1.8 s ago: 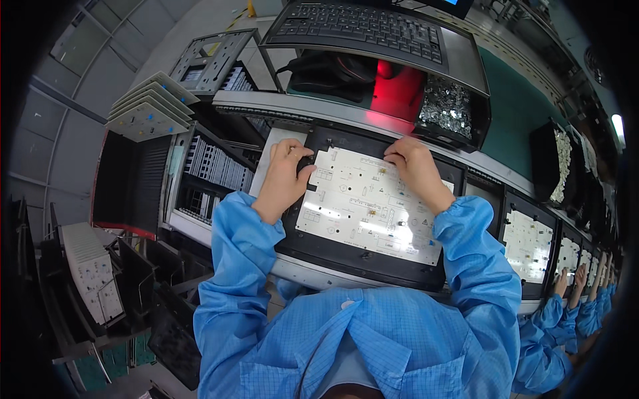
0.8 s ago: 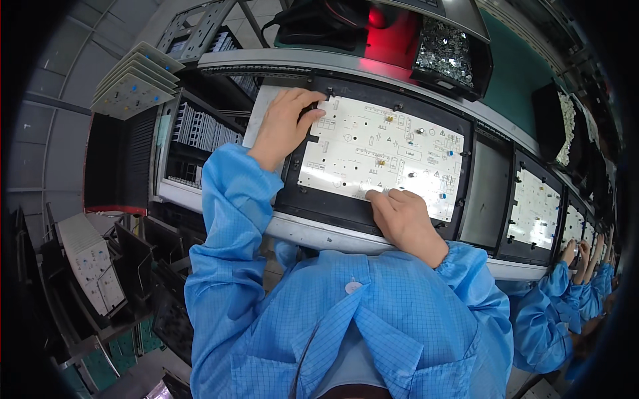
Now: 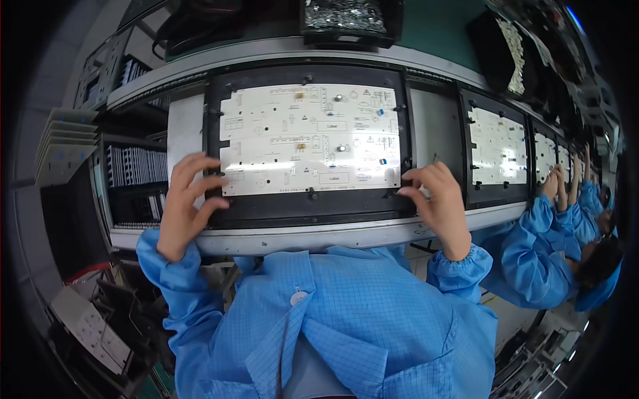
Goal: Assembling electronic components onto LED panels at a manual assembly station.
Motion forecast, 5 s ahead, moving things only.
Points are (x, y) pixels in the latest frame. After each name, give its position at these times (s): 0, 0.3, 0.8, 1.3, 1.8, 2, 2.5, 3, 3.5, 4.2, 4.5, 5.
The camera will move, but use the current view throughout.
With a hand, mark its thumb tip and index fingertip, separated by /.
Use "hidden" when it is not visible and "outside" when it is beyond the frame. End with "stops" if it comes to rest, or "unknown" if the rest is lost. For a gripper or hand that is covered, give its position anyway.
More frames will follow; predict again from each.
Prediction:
bunch of small silver metal terminals: hidden hidden hidden hidden (351, 10) (348, 63) (308, 143) stops
left hand: (219, 199)/(221, 182) (221, 196)/(228, 191) (225, 195)/(247, 177) (330, 52)/(347, 39) (345, 17)/(347, 15) (340, 66)/(342, 61) (302, 125)/(304, 118) (306, 132)/(302, 127) (295, 121)/(294, 121) (287, 136)/(286, 133) (277, 136)/(277, 134) (269, 136)/(269, 134)
right hand: (408, 189)/(411, 178) (390, 189)/(398, 186) (403, 169)/(405, 154) (387, 161)/(391, 136) (399, 145)/(397, 131) (409, 145)/(405, 135) (339, 145)/(334, 135) (336, 139)/(335, 136) (347, 129)/(341, 127) (335, 141)/(330, 137) (343, 53)/(341, 48) (340, 146)/(342, 141)

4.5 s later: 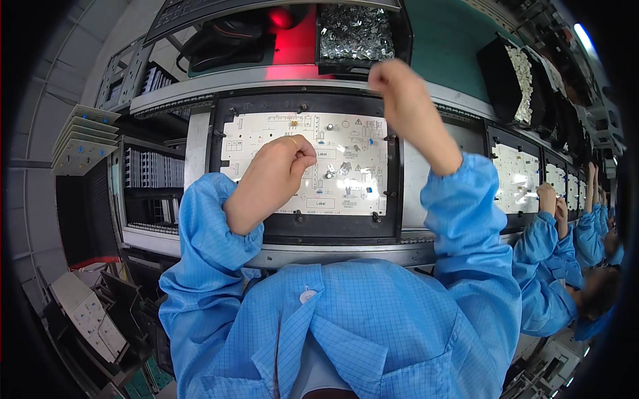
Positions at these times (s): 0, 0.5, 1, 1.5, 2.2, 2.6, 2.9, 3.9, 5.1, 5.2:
left hand: (309, 160)/(309, 158) (301, 159)/(301, 157) (293, 169)/(293, 166) (288, 165)/(290, 163) (283, 167)/(284, 163) (324, 141)/(325, 133) (346, 121)/(344, 116) (336, 165)/(334, 157) (330, 120)/(332, 115) (339, 116)/(343, 113)
right hand: (379, 84)/(377, 78) (368, 174)/(370, 170) (371, 143)/(365, 141) (345, 151)/(347, 148) (353, 151)/(354, 147) (403, 142)/(397, 146) (408, 145)/(404, 152) (380, 131)/(377, 127) (343, 166)/(340, 161) (345, 170)/(341, 166)

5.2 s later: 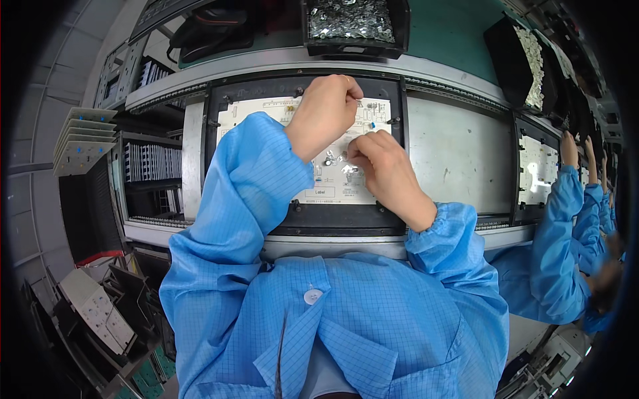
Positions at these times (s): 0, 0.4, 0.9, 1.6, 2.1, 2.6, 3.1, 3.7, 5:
left hand: (351, 100)/(355, 96) (365, 104)/(364, 99) (366, 103)/(364, 99) (356, 133)/(362, 124) (350, 157)/(349, 151) (323, 144)/(326, 138) (345, 79)/(345, 67) (361, 165)/(366, 159) (364, 155)/(365, 148)
right hand: (359, 159)/(355, 154) (362, 161)/(357, 156) (403, 122)/(401, 119) (403, 101)/(401, 93) (397, 104)/(402, 89) (368, 167)/(368, 156) (373, 171)/(369, 164) (421, 156)/(424, 152) (381, 179)/(375, 174)

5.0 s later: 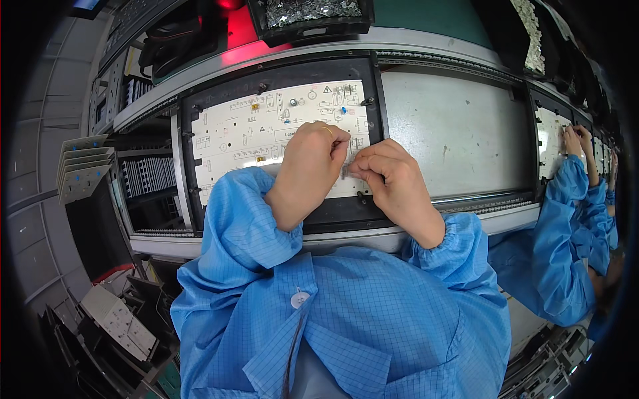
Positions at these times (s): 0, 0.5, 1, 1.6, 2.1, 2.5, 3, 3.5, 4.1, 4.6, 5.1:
left hand: (342, 145)/(343, 137) (330, 146)/(336, 133) (329, 179)/(332, 171) (296, 163)/(305, 153) (336, 149)/(338, 139) (346, 145)/(349, 137) (324, 133)/(329, 119) (318, 156)/(315, 139) (325, 154)/(330, 146) (316, 161)/(328, 146) (262, 23)/(264, 9)
right hand: (363, 171)/(356, 167) (367, 177)/(366, 165) (374, 140)/(373, 133) (376, 136)/(376, 126) (355, 180)/(355, 172) (393, 166)/(393, 162) (386, 142)/(383, 135) (384, 138)/(386, 128) (391, 137)/(387, 125) (372, 145)/(366, 134) (351, 156)/(353, 150)

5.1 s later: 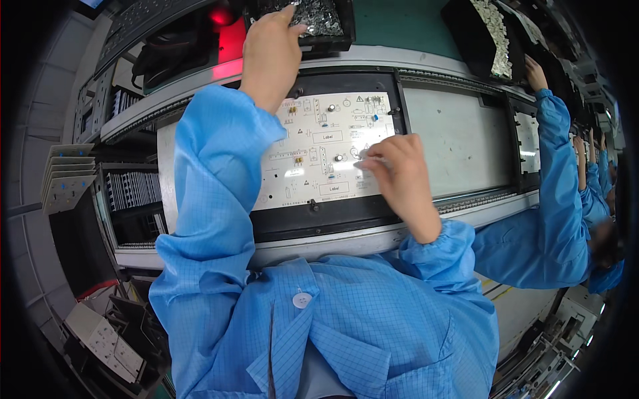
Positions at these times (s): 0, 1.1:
left hand: (298, 31)/(299, 19) (300, 174)/(318, 152)
right hand: (371, 160)/(374, 155) (311, 233)/(300, 221)

